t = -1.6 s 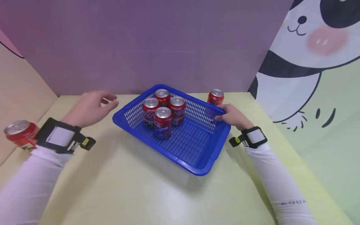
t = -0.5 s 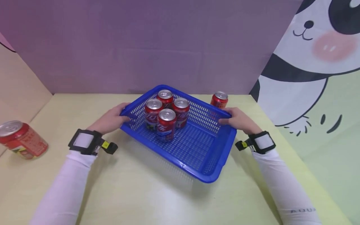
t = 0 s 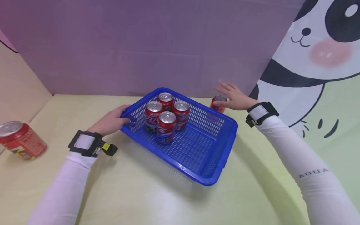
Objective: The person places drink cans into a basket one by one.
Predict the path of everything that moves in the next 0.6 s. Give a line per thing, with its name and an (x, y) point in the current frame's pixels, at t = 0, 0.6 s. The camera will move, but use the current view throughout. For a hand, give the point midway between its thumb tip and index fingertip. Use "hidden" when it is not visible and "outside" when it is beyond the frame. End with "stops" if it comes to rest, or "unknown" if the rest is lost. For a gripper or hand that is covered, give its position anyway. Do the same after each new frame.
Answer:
right hand: (216, 95) (209, 107)

